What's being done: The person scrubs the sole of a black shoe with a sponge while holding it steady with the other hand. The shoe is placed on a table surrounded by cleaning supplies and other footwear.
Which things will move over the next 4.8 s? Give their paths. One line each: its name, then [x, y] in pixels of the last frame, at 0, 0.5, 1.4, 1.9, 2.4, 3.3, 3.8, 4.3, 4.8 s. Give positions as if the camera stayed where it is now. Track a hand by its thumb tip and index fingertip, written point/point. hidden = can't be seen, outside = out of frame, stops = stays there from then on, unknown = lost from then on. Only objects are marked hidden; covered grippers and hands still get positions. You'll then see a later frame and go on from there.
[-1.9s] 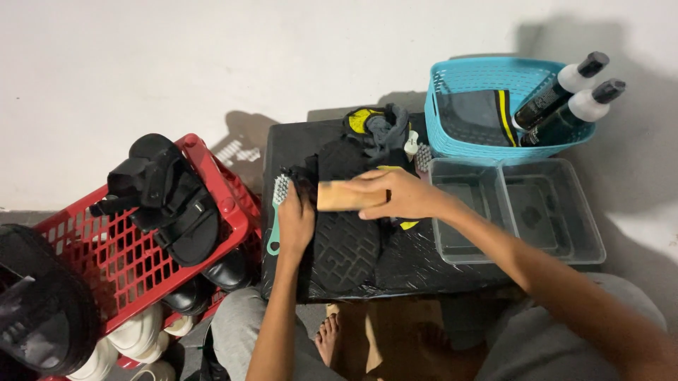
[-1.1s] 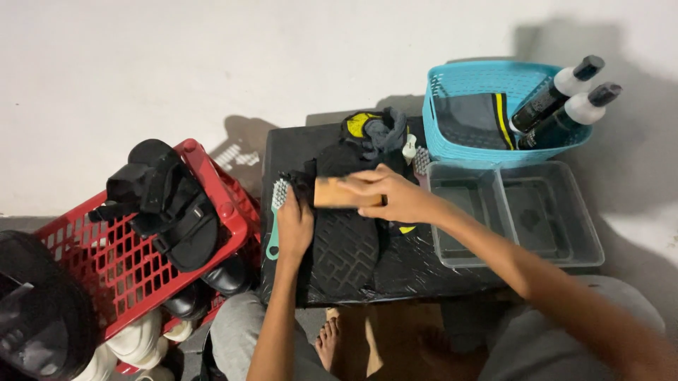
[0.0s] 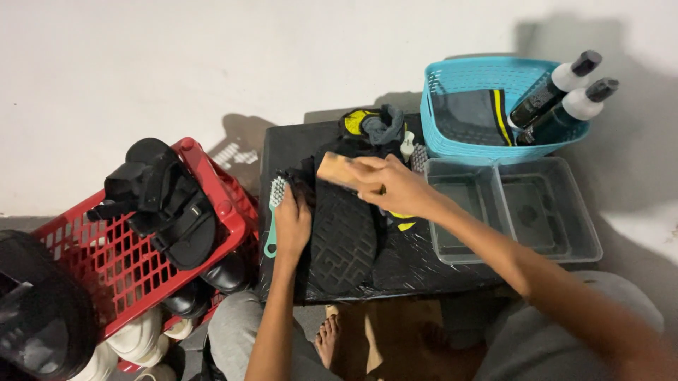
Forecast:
wooden scrub brush: [351, 174] [356, 195] [355, 198] [360, 175] [355, 193] [358, 196] [357, 170] [349, 175] [342, 179]
right hand: [361, 193]/[344, 171] [368, 214]/[349, 195] [367, 220]/[345, 195] [374, 193]/[353, 172] [369, 211]/[350, 192] [375, 216]/[351, 197] [368, 194]/[354, 174] [351, 198]/[348, 179] [352, 207]/[360, 191]

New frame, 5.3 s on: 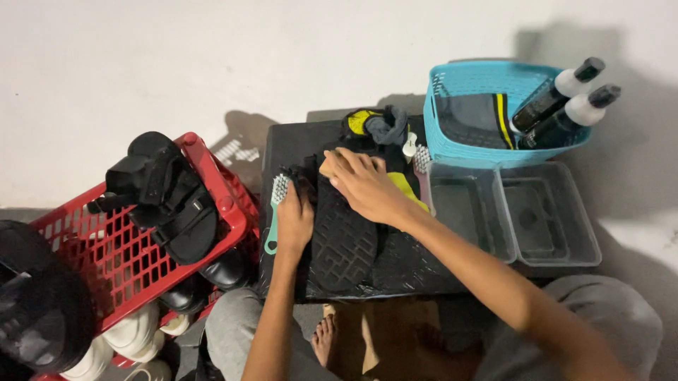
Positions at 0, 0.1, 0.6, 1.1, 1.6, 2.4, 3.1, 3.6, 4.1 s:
wooden scrub brush: [341, 173] [338, 170] [342, 192] [330, 193] [339, 189] [342, 187] [345, 182] [336, 184] [329, 191]
right hand: [332, 181]/[329, 163] [326, 178]/[329, 160] [325, 203]/[327, 182] [313, 207]/[328, 190] [320, 201]/[319, 175] [329, 200]/[332, 169] [328, 196]/[330, 169] [320, 188]/[337, 182] [314, 207]/[324, 183]

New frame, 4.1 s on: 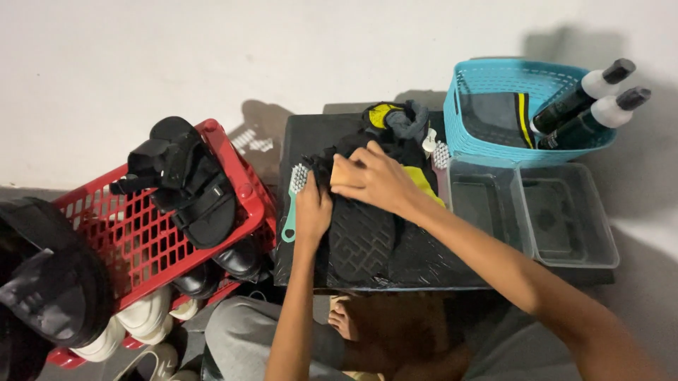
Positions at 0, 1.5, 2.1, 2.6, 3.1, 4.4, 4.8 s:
wooden scrub brush: [349, 175] [358, 153] [348, 174] [351, 175] [355, 173] [373, 171] [367, 155]
left hand: [320, 188]/[319, 172] [320, 186]/[313, 170] [318, 187]/[320, 176] [318, 186]/[317, 171] [320, 187]/[314, 170] [313, 185]/[312, 164] [311, 180]/[309, 161]
right hand: [333, 190]/[344, 167] [344, 160]/[358, 135] [332, 191]/[349, 170] [336, 191]/[357, 173] [344, 184]/[365, 170] [381, 194]/[374, 155] [376, 177]/[369, 132]

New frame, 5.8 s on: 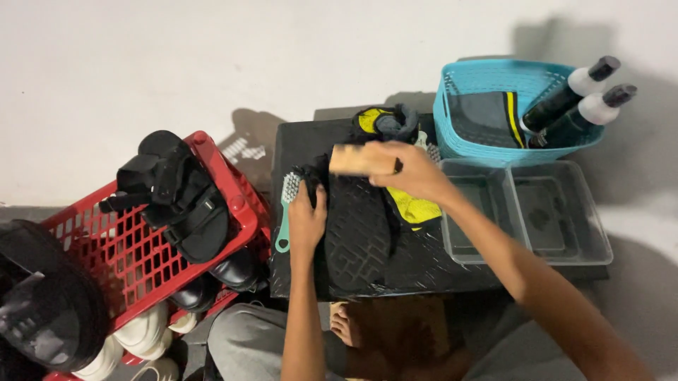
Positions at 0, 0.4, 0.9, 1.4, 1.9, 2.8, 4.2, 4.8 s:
wooden scrub brush: [363, 161] [363, 177] [369, 173] [370, 197] [372, 178] [377, 166] [382, 162] [372, 187]
left hand: [317, 188]/[312, 184] [314, 191]/[310, 185] [313, 191]/[296, 171] [310, 195]/[304, 182] [310, 190]/[309, 183] [315, 189]/[305, 179] [317, 190]/[306, 180] [319, 191]/[311, 181]
right hand: [367, 179]/[367, 144] [371, 196]/[366, 159] [377, 190]/[369, 156] [384, 213]/[369, 174] [381, 197]/[373, 159] [391, 183]/[380, 149] [392, 182]/[385, 147] [384, 206]/[370, 167]

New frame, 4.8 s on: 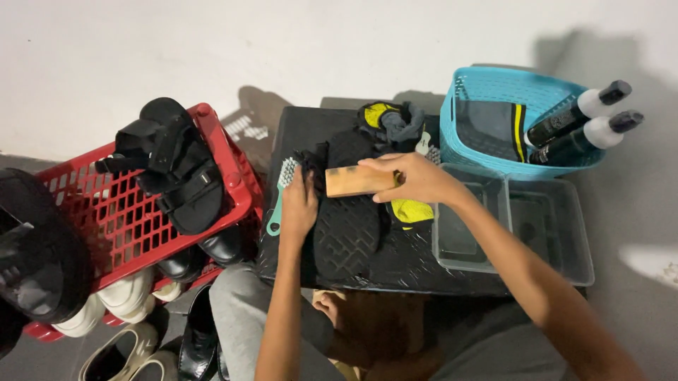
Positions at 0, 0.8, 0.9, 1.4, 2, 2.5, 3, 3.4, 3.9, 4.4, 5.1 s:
wooden scrub brush: [360, 180] [370, 172] [378, 158] [383, 157] [386, 167] [350, 162] [347, 160] [350, 157] [371, 158] [382, 158] [339, 161]
right hand: [370, 200]/[361, 160] [384, 191]/[372, 148] [388, 176]/[381, 134] [394, 172]/[385, 135] [401, 189]/[388, 145] [340, 176]/[347, 157] [334, 175]/[356, 158] [330, 184]/[344, 164] [361, 131]/[377, 114] [359, 158]/[385, 103] [325, 170]/[336, 154]

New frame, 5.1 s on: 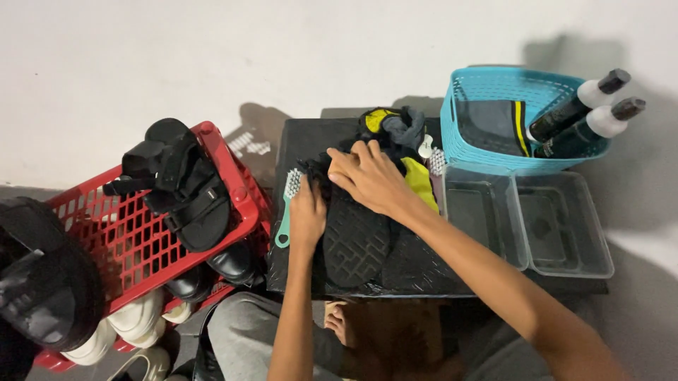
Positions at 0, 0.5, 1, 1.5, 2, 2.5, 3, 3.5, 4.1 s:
wooden scrub brush: [343, 169] [343, 179] [341, 203] [352, 184] [352, 166] [352, 189] [364, 178] [368, 165] [360, 166]
right hand: [330, 179]/[339, 163] [329, 195]/[334, 161] [329, 222]/[328, 189] [336, 195]/[344, 164] [337, 181]/[346, 146] [351, 208]/[339, 170] [373, 201]/[361, 177] [376, 189]/[372, 161] [369, 185]/[368, 167]

